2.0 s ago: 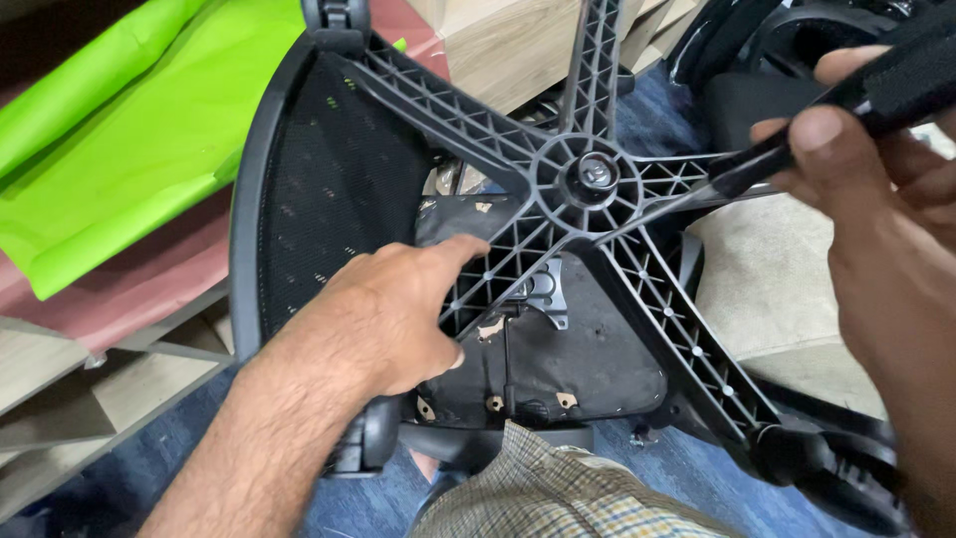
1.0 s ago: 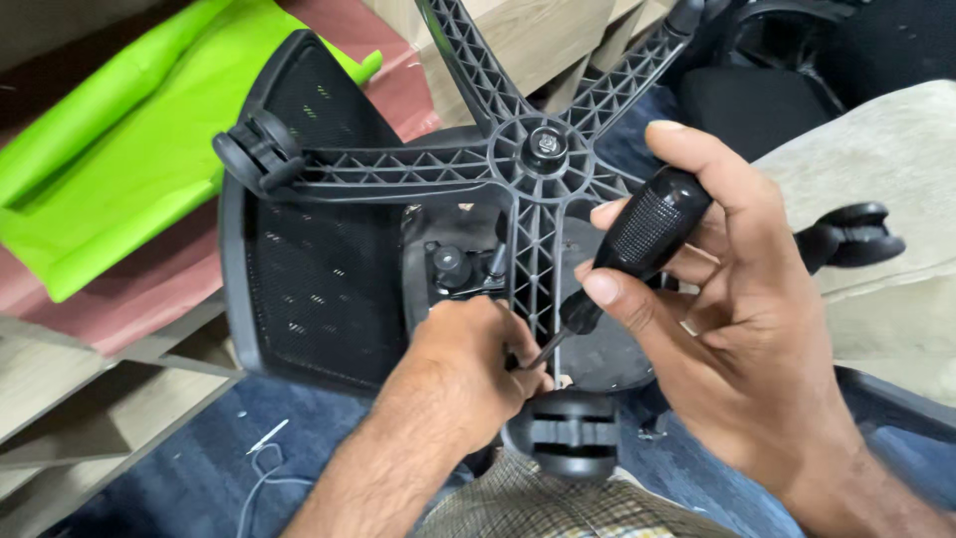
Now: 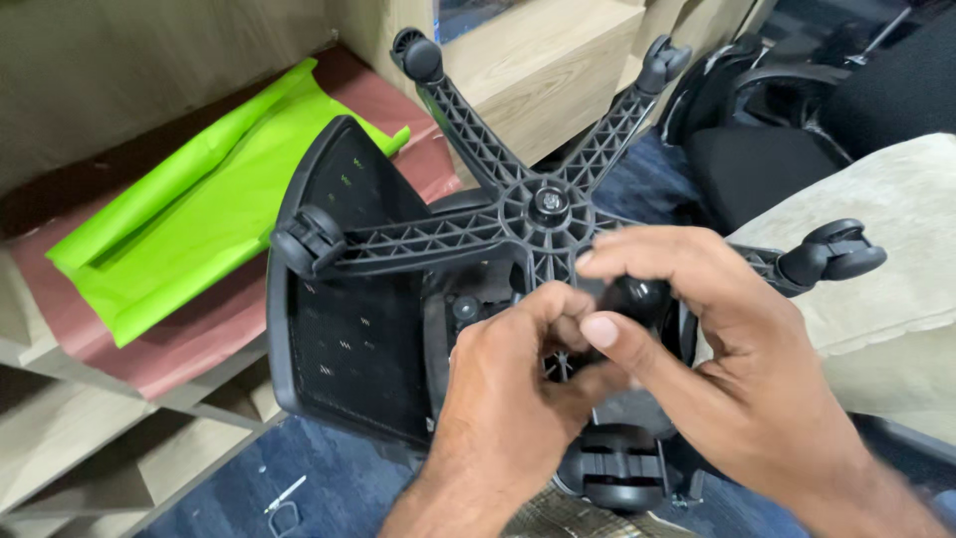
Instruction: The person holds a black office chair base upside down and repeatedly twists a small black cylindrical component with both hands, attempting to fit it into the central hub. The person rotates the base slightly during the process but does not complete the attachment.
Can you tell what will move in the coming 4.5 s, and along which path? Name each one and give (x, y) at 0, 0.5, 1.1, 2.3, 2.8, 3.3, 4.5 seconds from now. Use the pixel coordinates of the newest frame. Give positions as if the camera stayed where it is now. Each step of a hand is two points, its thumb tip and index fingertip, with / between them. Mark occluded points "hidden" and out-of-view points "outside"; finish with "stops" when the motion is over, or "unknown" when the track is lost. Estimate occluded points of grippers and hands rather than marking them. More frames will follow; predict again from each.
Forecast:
black-handled screwdriver: (627, 306) (575, 303) (555, 322) (597, 276) (596, 269) (636, 300) (552, 321)
black office chair with five-spoke wheeled base: (547, 212) (495, 206) (463, 210) (553, 203) (556, 195) (554, 192) (469, 205)
left hand: (621, 371)/(592, 337) (559, 366)/(567, 301) (540, 381)/(538, 327) (590, 348)/(571, 293) (603, 349)/(582, 294) (615, 358)/(633, 319) (522, 384)/(535, 348)
right hand: (607, 325)/(605, 266) (553, 332)/(556, 251) (517, 345)/(535, 258) (549, 288)/(554, 247) (571, 293)/(554, 235) (599, 324)/(603, 256) (520, 344)/(524, 271)

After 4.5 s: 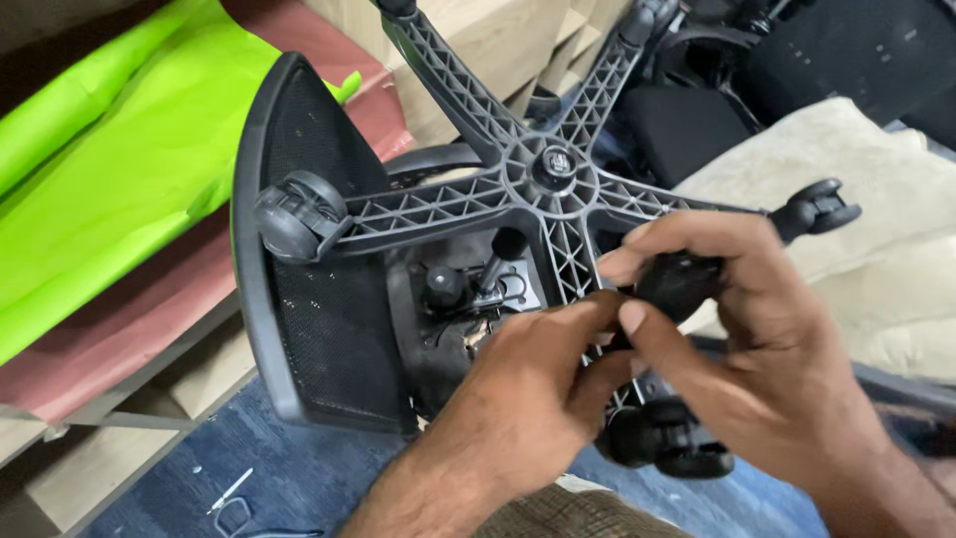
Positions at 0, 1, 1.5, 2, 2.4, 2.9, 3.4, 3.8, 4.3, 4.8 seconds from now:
black-handled screwdriver: (668, 293) (693, 245) (666, 257) (666, 258) (648, 264) (656, 248) (696, 233) (686, 228) (690, 217) (672, 229)
black office chair with five-spoke wheeled base: (550, 173) (628, 176) (618, 178) (586, 160) (570, 172) (565, 176) (597, 167) (602, 155) (609, 166) (609, 164)
left hand: (636, 360)/(635, 322) (703, 319)/(664, 277) (707, 328)/(670, 279) (657, 333)/(647, 289) (637, 335)/(639, 298) (648, 337)/(630, 310) (695, 316)/(680, 289) (699, 310)/(677, 260) (725, 292)/(692, 241) (699, 301)/(675, 248)
right hand: (631, 320)/(644, 244) (689, 288)/(693, 177) (651, 288)/(638, 198) (647, 289)/(648, 193) (651, 280)/(641, 180) (644, 285)/(657, 165) (695, 258)/(698, 155) (670, 257)/(677, 168) (680, 238)/(665, 169) (641, 261)/(625, 177)

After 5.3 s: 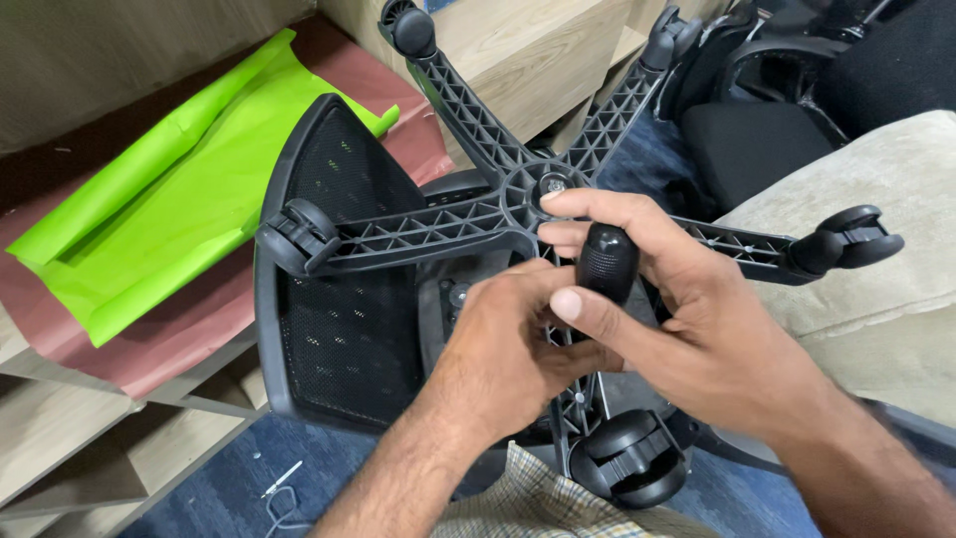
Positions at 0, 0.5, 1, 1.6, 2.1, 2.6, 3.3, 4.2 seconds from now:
black-handled screwdriver: (605, 272) (603, 282) (602, 289) (587, 289) (606, 260) (605, 247) (583, 265) (603, 254)
left hand: (625, 353)/(604, 310) (613, 359)/(617, 318) (607, 376)/(613, 330) (592, 369)/(599, 329) (620, 347)/(600, 322) (613, 336)/(590, 310) (618, 324)/(621, 288) (621, 343)/(595, 304)
right hand: (566, 306)/(555, 207) (600, 304)/(575, 215) (604, 311)/(584, 198) (595, 314)/(577, 194) (586, 296)/(605, 156) (586, 284)/(604, 159) (592, 268)/(574, 172) (583, 282)/(575, 191)

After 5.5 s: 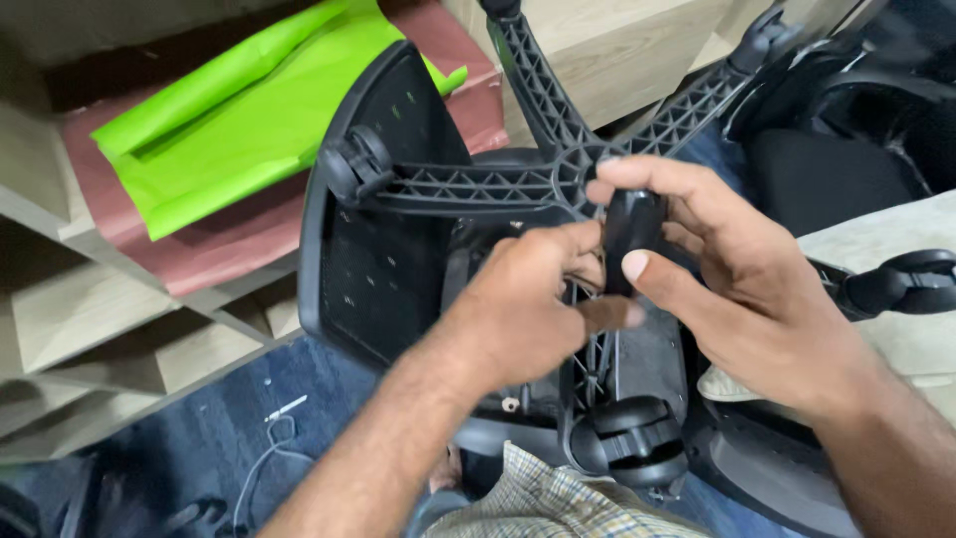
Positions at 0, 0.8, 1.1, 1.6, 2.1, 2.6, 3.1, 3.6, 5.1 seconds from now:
black-handled screwdriver: (629, 242) (621, 255) (639, 256) (653, 236) (612, 226) (587, 243) (604, 230) (603, 230) (627, 232)
black office chair with five-spoke wheeled base: (589, 176) (549, 186) (558, 182) (553, 181) (547, 178) (542, 184) (545, 188) (571, 168) (584, 178)
left hand: (635, 324)/(629, 270) (606, 348)/(604, 293) (623, 330)/(633, 284) (631, 311)/(651, 280) (596, 304)/(617, 270) (575, 327)/(580, 265) (582, 325)/(584, 265) (623, 310)/(604, 263) (619, 314)/(617, 271)
right hand: (631, 271)/(613, 181) (571, 262)/(594, 194) (618, 247)/(642, 160) (610, 258)/(658, 154) (577, 251)/(616, 147) (545, 253)/(564, 188) (556, 240)/(582, 174) (569, 229)/(580, 175) (605, 251)/(606, 167)

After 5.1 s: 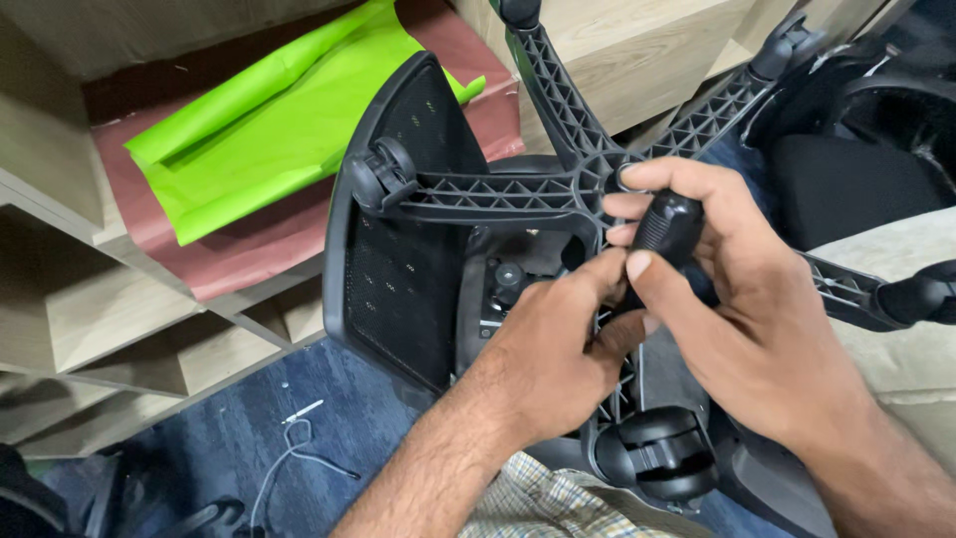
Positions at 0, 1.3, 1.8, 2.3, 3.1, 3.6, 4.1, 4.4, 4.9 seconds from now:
black-handled screwdriver: (660, 242) (639, 252) (637, 260) (646, 276) (671, 287) (657, 305) (671, 296) (659, 304) (644, 286)
black office chair with five-spoke wheeled base: (612, 187) (582, 182) (557, 172) (587, 180) (640, 182) (638, 204) (588, 193) (584, 192) (595, 192)
left hand: (652, 327)/(649, 282) (616, 331)/(637, 270) (610, 324)/(630, 265) (611, 339)/(631, 270) (654, 349)/(636, 302) (647, 362)/(623, 313) (645, 382)/(613, 320) (615, 371)/(635, 295) (596, 366)/(620, 323)
right hand: (638, 264)/(637, 177) (608, 270)/(630, 184) (610, 272)/(635, 209) (613, 298)/(641, 207) (669, 324)/(675, 225) (647, 359)/(668, 258) (607, 313)/(647, 240) (616, 317)/(643, 244) (622, 301)/(639, 214)

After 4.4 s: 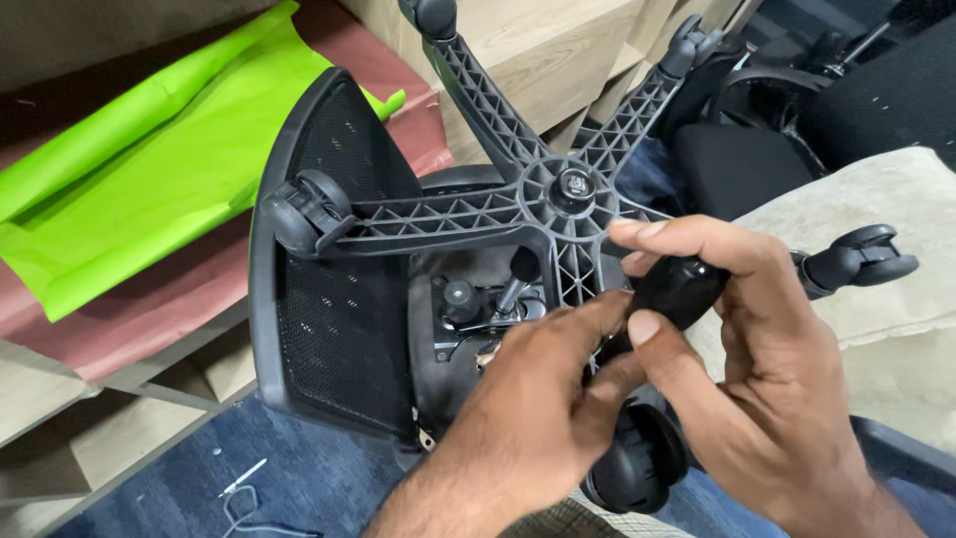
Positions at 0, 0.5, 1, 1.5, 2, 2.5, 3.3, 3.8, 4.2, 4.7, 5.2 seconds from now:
black-handled screwdriver: (668, 299) (647, 283) (649, 276) (657, 269) (658, 273) (631, 274) (660, 231) (658, 223) (635, 243) stops
black office chair with five-spoke wheeled base: (568, 196) (574, 195) (584, 183) (582, 178) (573, 185) (556, 209) (594, 193) (603, 189) (590, 195) (590, 192) (588, 179)
left hand: (628, 373)/(632, 294) (604, 371)/(617, 323) (618, 350)/(638, 286) (627, 345)/(640, 280) (627, 349)/(628, 292) (627, 386)/(608, 322) (651, 318)/(626, 294) (653, 304)/(631, 273) (631, 318)/(609, 291) (640, 318)/(617, 281) (627, 322)/(607, 283)
right hand: (633, 319)/(651, 241) (641, 301)/(648, 212) (626, 293)/(620, 225) (639, 293)/(640, 200) (628, 293)/(649, 187) (619, 306)/(640, 190) (655, 269)/(665, 145) (658, 265)/(658, 142) (631, 279)/(618, 192) (636, 270)/(613, 201) (625, 272)/(604, 205)

